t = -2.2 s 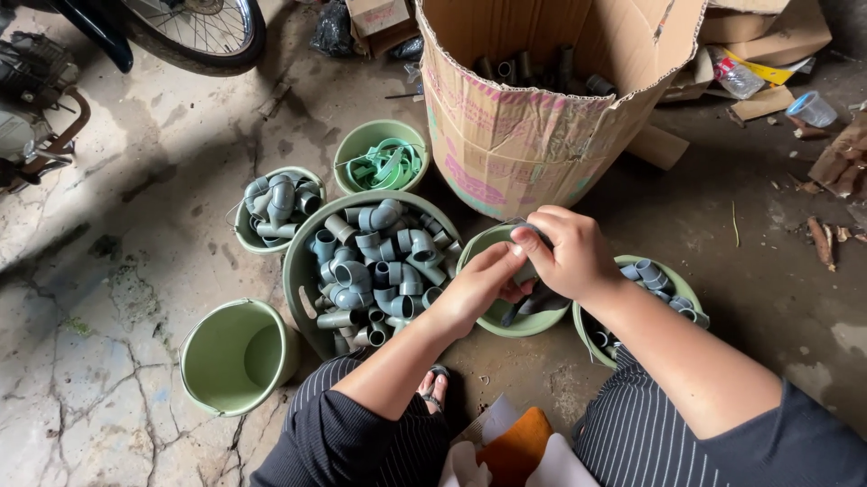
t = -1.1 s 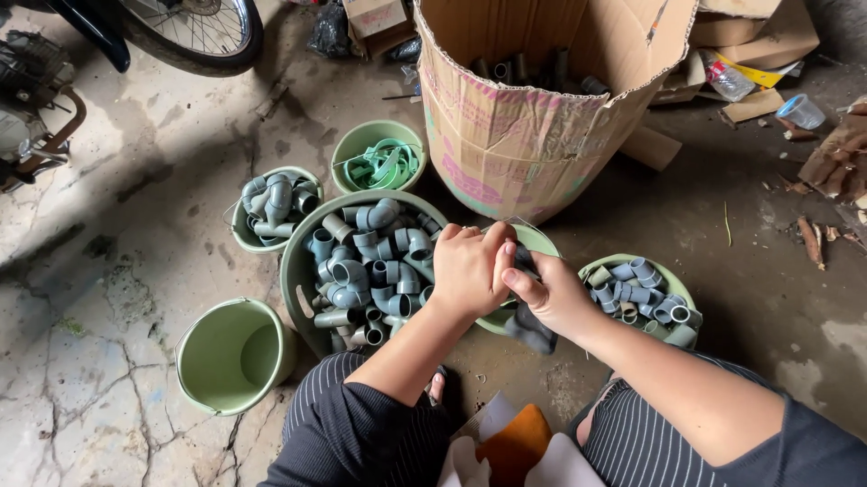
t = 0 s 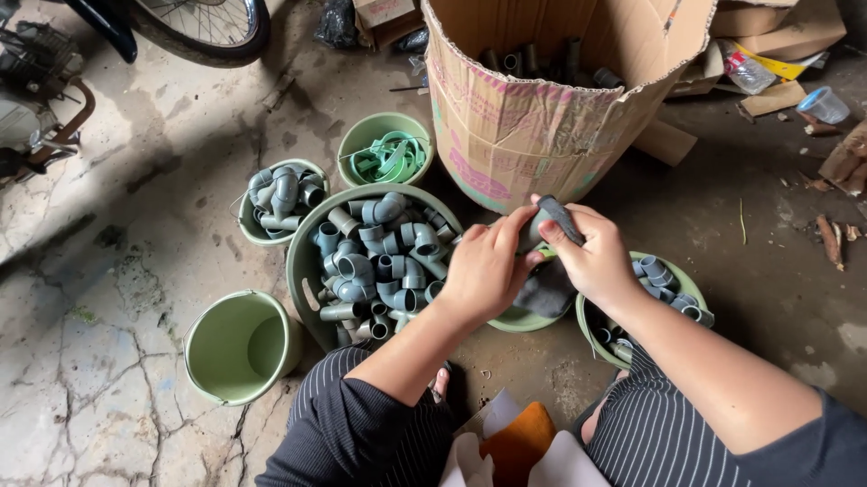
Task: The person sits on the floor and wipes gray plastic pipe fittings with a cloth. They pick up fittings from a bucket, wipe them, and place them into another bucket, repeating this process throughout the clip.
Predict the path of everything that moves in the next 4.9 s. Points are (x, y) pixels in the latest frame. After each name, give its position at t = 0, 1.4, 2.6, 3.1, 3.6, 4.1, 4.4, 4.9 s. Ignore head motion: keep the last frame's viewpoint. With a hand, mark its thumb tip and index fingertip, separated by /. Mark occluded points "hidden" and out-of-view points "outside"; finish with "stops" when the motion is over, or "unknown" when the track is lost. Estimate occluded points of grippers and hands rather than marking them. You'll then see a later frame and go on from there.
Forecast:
gray and green wiping cloth: (547, 264) (559, 226) (616, 215) (668, 237) (680, 231) (633, 236) (569, 291) (535, 311)
gray plastic pipe fitting: (530, 237) (562, 267) (498, 294) hidden hidden hidden hidden hidden
greenish-gray plastic pipe fitting: hidden hidden hidden hidden hidden hidden (519, 258) (502, 306)
left hand: (545, 254)/(535, 204) (544, 266)/(580, 239) (508, 299)/(490, 289) (601, 372)/(601, 343) (621, 374)/(621, 348) (544, 285)/(534, 280) (512, 232)/(526, 259) (527, 256)/(513, 300)
right hand: (529, 214)/(537, 234) (575, 168)/(557, 172) (603, 210)/(616, 206) (659, 197)/(664, 196) (666, 209)/(676, 207) (626, 200)/(623, 200) (548, 239)/(542, 226) (522, 310)/(492, 294)

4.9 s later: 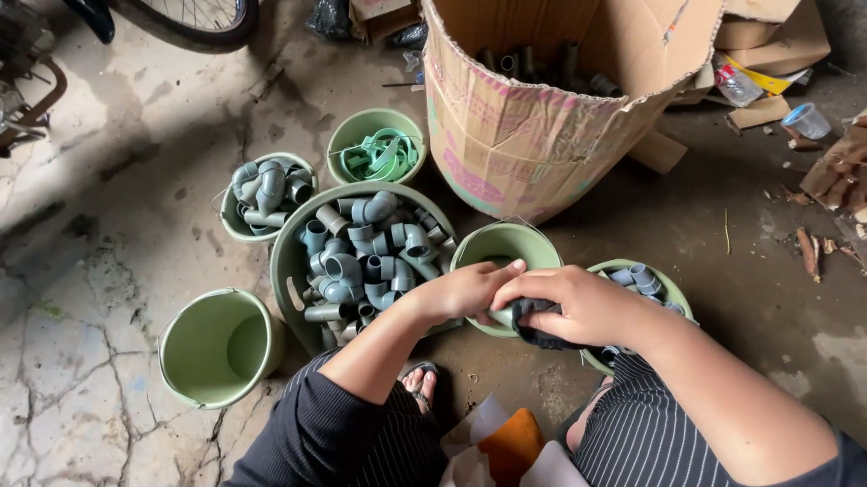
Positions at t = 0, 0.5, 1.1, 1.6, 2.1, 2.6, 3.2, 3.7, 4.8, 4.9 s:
gray and green wiping cloth: (539, 323) (528, 326) (538, 276) (533, 292) (543, 263) (609, 298) (768, 344) (823, 382) (736, 328) (733, 321)
greenish-gray plastic pipe fitting: (504, 315) (517, 273) (511, 253) (510, 257) (526, 258) (579, 246) (743, 296) hidden (726, 279) (728, 279)
left hand: (530, 265)/(513, 308) (503, 254)/(498, 262) (486, 217)/(517, 243) (498, 221)/(523, 250) (520, 231)/(538, 259) (563, 225)/(587, 249) (742, 271)/(751, 290) (816, 283)/(818, 318) (723, 250)/(714, 311) (733, 255)/(714, 311)
right hand: (526, 321)/(495, 304) (519, 278)/(508, 258) (526, 246)/(533, 218) (511, 261)/(520, 207) (529, 228)/(546, 230) (604, 201)/(608, 243) (757, 288)/(776, 269) (797, 330)/(819, 302) (740, 258)/(744, 273) (730, 266)/(740, 273)

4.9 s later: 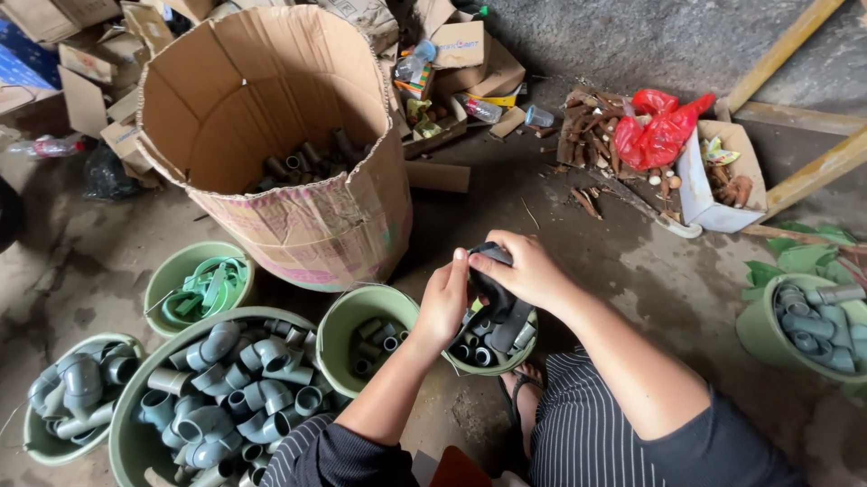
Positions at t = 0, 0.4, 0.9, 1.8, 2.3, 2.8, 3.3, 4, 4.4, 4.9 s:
gray and green wiping cloth: (499, 295) (512, 304) (532, 310) (534, 310) (513, 305) (468, 232) (482, 271) (504, 231) (435, 280) (455, 292)
greenish-gray plastic pipe fitting: (478, 267) (485, 263) (498, 282) (514, 289) hidden hidden hidden hidden hidden hidden
gray plastic pipe elbow: hidden hidden hidden hidden hidden hidden hidden (454, 286) (422, 293) hidden
left hand: (469, 249)/(487, 293) (470, 256)/(488, 259) (487, 261)/(517, 263) (504, 262)/(530, 285) (407, 328)/(388, 324) (499, 350)/(501, 331) (512, 360)/(505, 351) (438, 272)/(453, 286) (417, 267)/(429, 285) (408, 259)/(443, 289)
right hand: (472, 258)/(487, 258) (471, 296)/(486, 256) (505, 311)/(504, 269) (508, 334)/(502, 284) (488, 271)/(496, 259) (467, 217)/(482, 219) (472, 225)/(489, 238) (498, 200)/(500, 224) (439, 279)/(434, 270) (431, 280)/(441, 266)

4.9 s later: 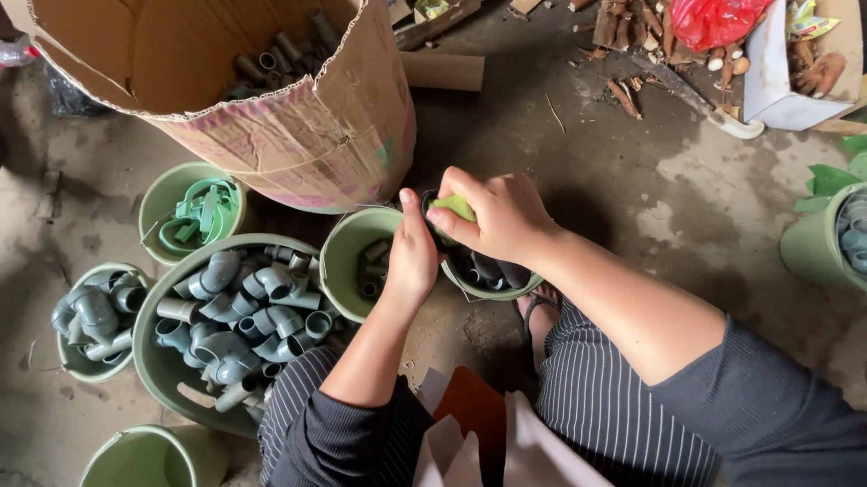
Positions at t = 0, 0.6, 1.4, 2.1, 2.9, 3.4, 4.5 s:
gray and green wiping cloth: (461, 230) (453, 243) (469, 264) (450, 254) (340, 230) (292, 336) (370, 328)
gray plastic pipe elbow: hidden hidden (431, 214) (430, 183) (326, 257) hidden (325, 325)
left hand: (404, 189)/(449, 221) (402, 196)/(425, 207) (397, 185)/(398, 173) (418, 193)/(414, 151) (348, 264)/(357, 250) (286, 340)/(184, 288) (313, 333)/(373, 294)
right hand: (431, 216)/(444, 197) (452, 177)/(450, 203) (443, 200)/(442, 198) (427, 190)/(429, 175) (302, 244)/(296, 216) (228, 289)/(249, 291) (333, 341)/(346, 313)

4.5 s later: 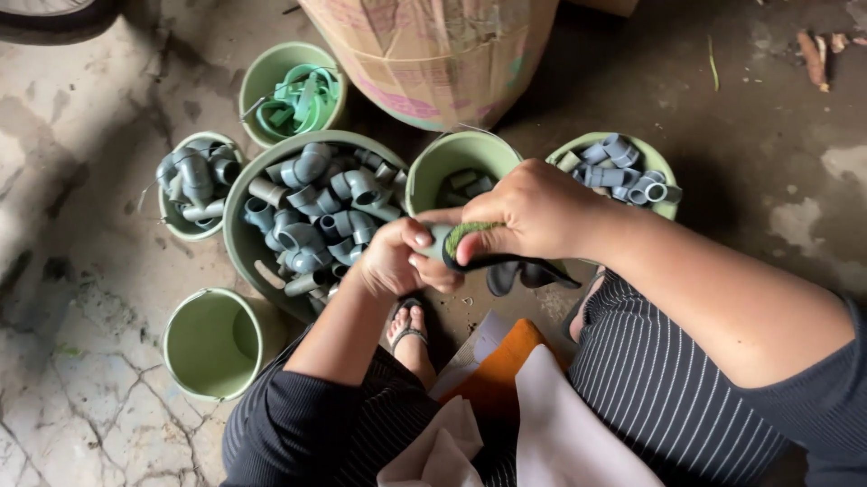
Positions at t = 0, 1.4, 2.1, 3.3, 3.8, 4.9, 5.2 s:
gray and green wiping cloth: (494, 260) (716, 60) (573, 190) (449, 197) (463, 177) (436, 157) (447, 231)
blue-gray plastic pipe fitting: hidden hidden (489, 192) hidden (452, 156) (404, 128) (415, 141)
left hand: (416, 249)/(487, 224) (611, 190)/(598, 189) (485, 192)/(494, 182) (383, 154)/(420, 116) (478, 183)/(424, 124) (400, 143)/(406, 137) (403, 160)/(421, 145)
right hand: (455, 264)/(467, 237) (697, 57)/(698, 41) (544, 107)/(577, 67) (435, 130)/(445, 135) (460, 73)/(449, 125) (433, 146)/(439, 187) (416, 160)/(450, 193)

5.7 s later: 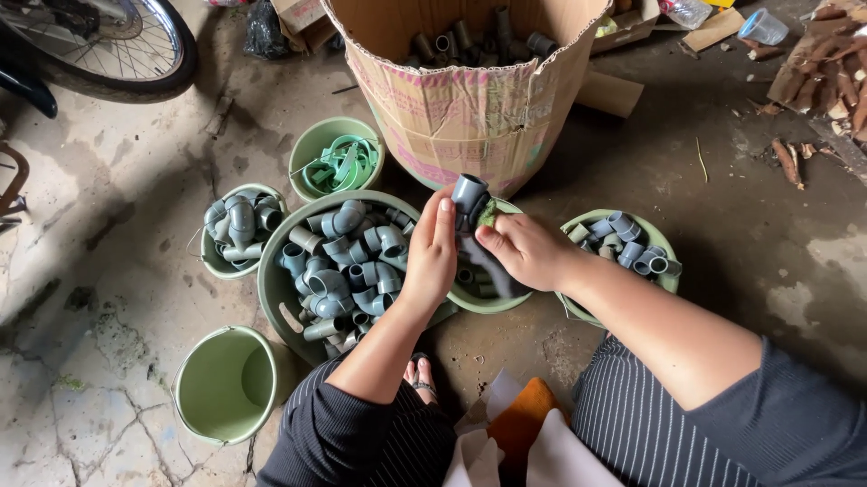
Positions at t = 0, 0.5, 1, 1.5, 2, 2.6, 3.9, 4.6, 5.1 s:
gray and green wiping cloth: (488, 246) (486, 281) (485, 281) (480, 276) (493, 294) (485, 290) (492, 286) (469, 262) (477, 211)
blue-gray plastic pipe fitting: (469, 195) (476, 238) (487, 214) (464, 227) (469, 257) (461, 248) (472, 264) (461, 209) (418, 196)
left hand: (446, 199)/(464, 182) (438, 210)/(460, 206) (447, 214)/(460, 204) (428, 206)/(457, 225) (441, 207)/(478, 234) (432, 201)/(470, 214) (442, 214)/(463, 227) (461, 215)/(471, 193) (411, 202)/(454, 187)
right hand: (478, 229)/(512, 251) (462, 284)/(454, 188) (459, 247)/(467, 215) (455, 261)/(481, 248) (472, 285)/(461, 243) (467, 260)/(435, 226) (479, 276)/(450, 238) (470, 232)/(458, 197) (471, 194)/(477, 161)

